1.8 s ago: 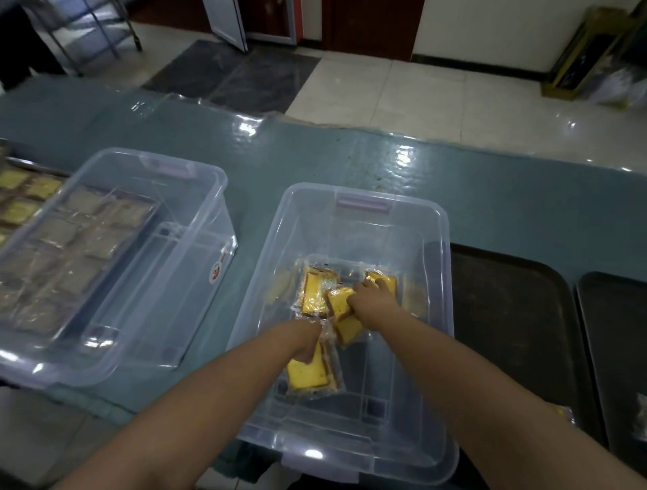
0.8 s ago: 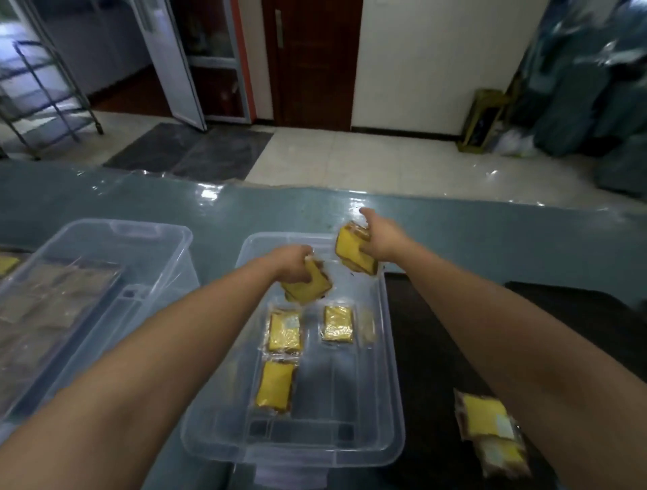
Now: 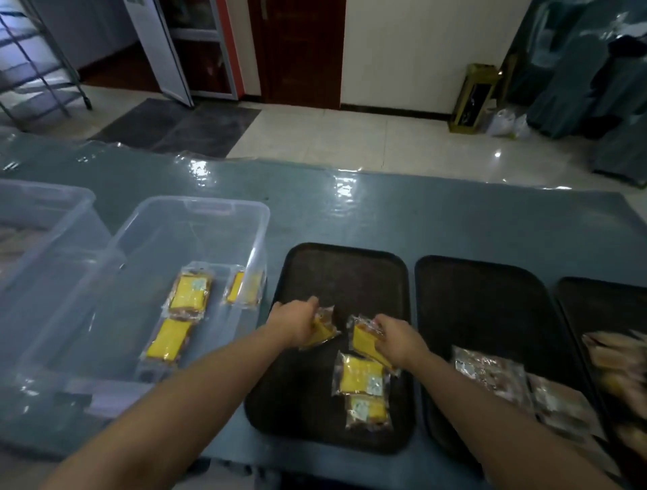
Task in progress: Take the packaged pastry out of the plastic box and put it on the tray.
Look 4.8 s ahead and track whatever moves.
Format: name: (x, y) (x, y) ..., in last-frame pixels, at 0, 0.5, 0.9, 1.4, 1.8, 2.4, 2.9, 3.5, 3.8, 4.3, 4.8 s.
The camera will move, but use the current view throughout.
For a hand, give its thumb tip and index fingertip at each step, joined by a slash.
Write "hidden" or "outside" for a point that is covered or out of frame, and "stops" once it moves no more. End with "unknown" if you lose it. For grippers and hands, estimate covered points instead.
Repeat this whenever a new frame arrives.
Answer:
yellow pastry packet with dark spots: (368, 340) (345, 367) stops
yellow pastry packet: (319, 328) (286, 378) (278, 377) stops
yellow pastry packet: (169, 339) (169, 339) (169, 339) (169, 339) (175, 343) (179, 338) (187, 297) (191, 321) (171, 360) (163, 360) (164, 298)
yellow pastry packet: (244, 288) (244, 288) (244, 288) (244, 288) (244, 280) (248, 287) (237, 268) (239, 269) (214, 285) (200, 306) (219, 264)
yellow pastry packet: (190, 293) (190, 293) (190, 293) (190, 293) (190, 293) (190, 293) (190, 293) (190, 293) (190, 293) (191, 309) (211, 267)
yellow pastry packet: (372, 349) (339, 410) stops
left hand: (313, 328)/(313, 309) (296, 427)/(302, 387) (306, 302)/(301, 302) (183, 252)/(176, 265) (188, 325)/(184, 310) (183, 352)/(190, 310) (200, 302)/(194, 273) (189, 310)/(198, 280) (165, 340)/(178, 315) (156, 340)/(171, 316) (159, 293)/(163, 283)
right hand: (378, 343)/(372, 336) (344, 432)/(342, 388) (320, 295)/(322, 305) (202, 229)/(209, 240) (218, 291)/(232, 272) (223, 300)/(240, 274) (208, 279)/(234, 250) (217, 281)/(229, 245) (188, 287)/(216, 254) (187, 301)/(207, 271) (213, 253)/(222, 244)

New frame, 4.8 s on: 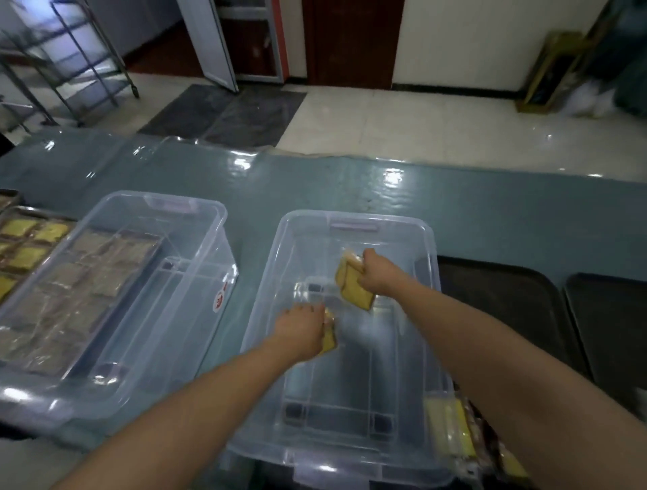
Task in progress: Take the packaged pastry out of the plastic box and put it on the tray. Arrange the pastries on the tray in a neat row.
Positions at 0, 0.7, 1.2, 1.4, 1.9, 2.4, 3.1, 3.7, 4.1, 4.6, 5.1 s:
yellow pastry packet: (325, 331) (567, 311) (497, 424) (490, 423) (482, 415) (489, 359) (485, 341) (458, 289) (450, 275) stops
yellow pastry packet: (355, 283) (564, 309) (527, 402) (521, 402) (520, 401) (509, 401) (509, 401) (509, 401) (509, 401) (509, 401) (523, 357)
yellow pastry packet: (353, 289) (561, 317) (503, 405) (544, 423) stops
left hand: (320, 326)/(317, 312) (551, 313)/(536, 292) (503, 481)/(496, 431) outside/(491, 438) (489, 457)/(490, 425) (498, 364)/(484, 356) (478, 364)/(480, 338) (441, 300)/(448, 281) (434, 286)/(441, 268) (488, 333)/(482, 332) (521, 356)/(492, 334)
right hand: (364, 277)/(368, 264) (616, 313)/(611, 304) (578, 486)/(556, 429) outside/(548, 436) (558, 444)/(543, 417) (555, 375)/(558, 384) (510, 360)/(497, 341) (478, 309)/(471, 291) (468, 292)/(462, 275) (503, 341)/(499, 336) (543, 344)/(538, 339)

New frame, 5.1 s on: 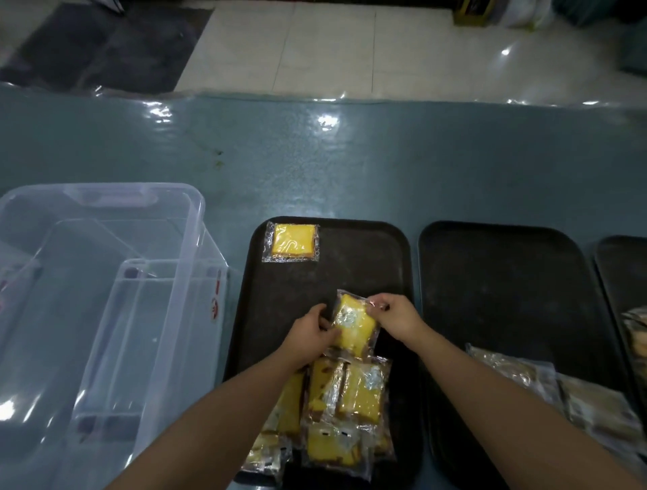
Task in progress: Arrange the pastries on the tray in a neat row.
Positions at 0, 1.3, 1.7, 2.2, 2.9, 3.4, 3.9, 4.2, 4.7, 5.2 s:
yellow pastry packet with dark spots: (323, 386) (323, 386) (323, 386) (323, 386) (323, 386) (323, 386) (323, 386) (323, 386) (332, 386) (298, 274)
yellow pastry packet: (354, 324) (356, 252) (354, 243) stops
yellow pastry packet: (362, 391) (362, 391) (362, 391) (360, 391) (367, 310) (354, 316) (354, 296) (354, 282) stops
left hand: (339, 329)/(323, 304) (332, 269)/(346, 246) (342, 276)/(346, 265) (337, 348)/(339, 341) (346, 323)/(358, 310) (332, 337)/(346, 311) (325, 315)/(348, 292) (335, 296)/(347, 276) (321, 356)/(309, 343) (282, 292)/(282, 281)
right hand: (368, 311)/(366, 306) (371, 272)/(370, 253) (372, 260)/(373, 255) (368, 365)/(368, 366) (406, 314)/(390, 311) (373, 340)/(363, 315) (374, 314)/(364, 289) (371, 295)/(364, 278) (344, 364)/(341, 354) (352, 291)/(354, 301)

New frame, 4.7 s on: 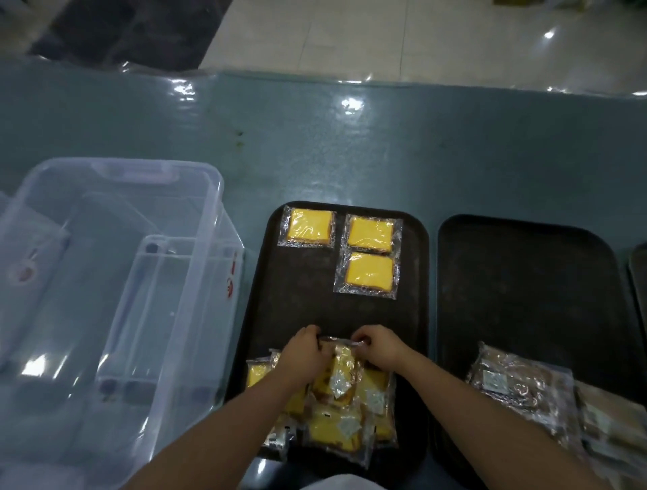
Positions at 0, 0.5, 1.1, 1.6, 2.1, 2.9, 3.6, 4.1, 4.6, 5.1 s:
yellow pastry packet with dark spots: (339, 372) (311, 259) (306, 263) stops
yellow pastry packet: (374, 389) (374, 389) (374, 389) (359, 364) (361, 314) stops
yellow pastry packet: (336, 426) (336, 426) (336, 426) (336, 426) (336, 426) (336, 426) (343, 386) (345, 397) (344, 434) (339, 428)
yellow pastry packet: (384, 427) (384, 427) (384, 427) (384, 427) (384, 427) (384, 427) (383, 377) (353, 356) (353, 356) (356, 365)
left hand: (330, 342)/(318, 329) (295, 276)/(295, 266) (314, 299)/(313, 273) (337, 324)/(330, 328) (330, 331)/(333, 316) (341, 371)/(337, 363) (335, 376)/(337, 367) (324, 396)/(329, 387) (338, 458)/(341, 429) (348, 400)/(343, 368)
right hand: (352, 352)/(350, 342) (365, 280)/(367, 291) (366, 349)/(371, 350) (360, 352)/(362, 346) (378, 355)/(369, 335) (380, 378)/(376, 358) (394, 365)/(395, 363) (370, 388)/(369, 399) (391, 406)/(389, 412) (369, 389)/(377, 375)

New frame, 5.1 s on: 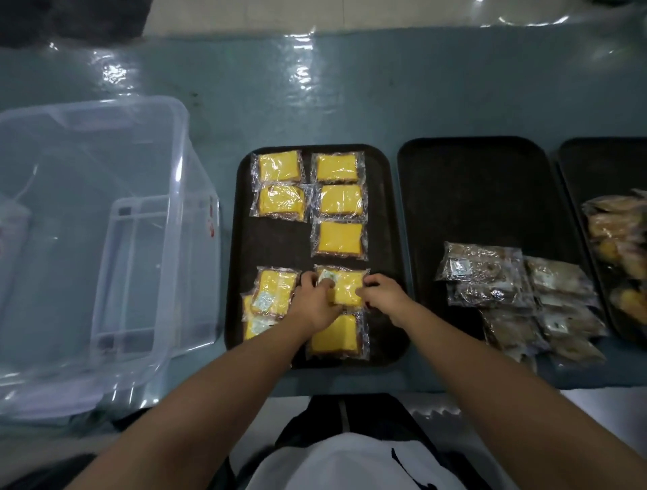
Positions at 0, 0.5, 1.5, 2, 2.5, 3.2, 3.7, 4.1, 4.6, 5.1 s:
yellow pastry packet: (256, 319) (256, 319) (256, 319) (256, 319) (256, 319) (267, 319) (282, 270) (271, 282) (281, 281) (281, 281)
yellow pastry packet: (274, 292) (274, 292) (277, 236) (274, 246) (286, 238) stops
yellow pastry packet: (274, 337) (274, 337) (274, 337) (274, 337) (274, 337) (274, 337) (274, 337) (274, 337) (280, 317) (278, 327)
left hand: (340, 309)/(331, 285) (320, 275)/(314, 245) (264, 236)/(267, 235) (270, 281)/(270, 265) (274, 247)/(272, 233) (272, 302)/(272, 288) (259, 288)/(277, 275) (266, 310)/(266, 280) (303, 325)/(258, 297) (286, 333)/(259, 322)
right hand: (356, 293)/(362, 282) (378, 264)/(372, 274) (350, 270)/(347, 264) (355, 266)/(353, 265) (360, 275)/(360, 278) (357, 307)/(345, 296) (353, 299)/(351, 297) (355, 306)/(355, 302) (361, 311)/(356, 302) (363, 313)/(357, 302)

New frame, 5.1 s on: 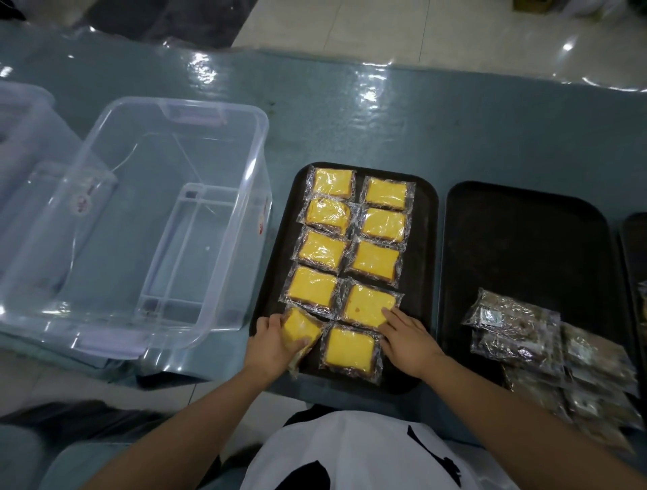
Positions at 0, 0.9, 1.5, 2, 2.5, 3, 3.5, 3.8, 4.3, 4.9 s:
brown pastry packet: (514, 316) (514, 316) (514, 316) (521, 325) (533, 283) (509, 269) (511, 248) (507, 246) (502, 204) (503, 206)
brown pastry packet: (598, 354) (598, 354) (604, 354) (609, 354) (591, 320) (588, 317) (606, 257) (590, 256) (568, 215) (573, 217)
left hand: (305, 336)/(283, 319) (327, 341)/(329, 330) (483, 316)/(469, 322) (507, 344)/(519, 300) (530, 284)/(523, 280) (498, 294)/(507, 270) (494, 263)/(506, 245) (484, 273)/(509, 248) (477, 224)/(501, 205) (510, 308)/(503, 297)
right hand: (382, 337)/(378, 325) (407, 340)/(406, 325) (577, 347)/(567, 332) (603, 381)/(586, 332) (594, 333)/(577, 311) (590, 350)/(576, 313) (619, 251)/(618, 256) (578, 290)/(567, 271) (573, 247)/(550, 222) (539, 307)/(530, 295)

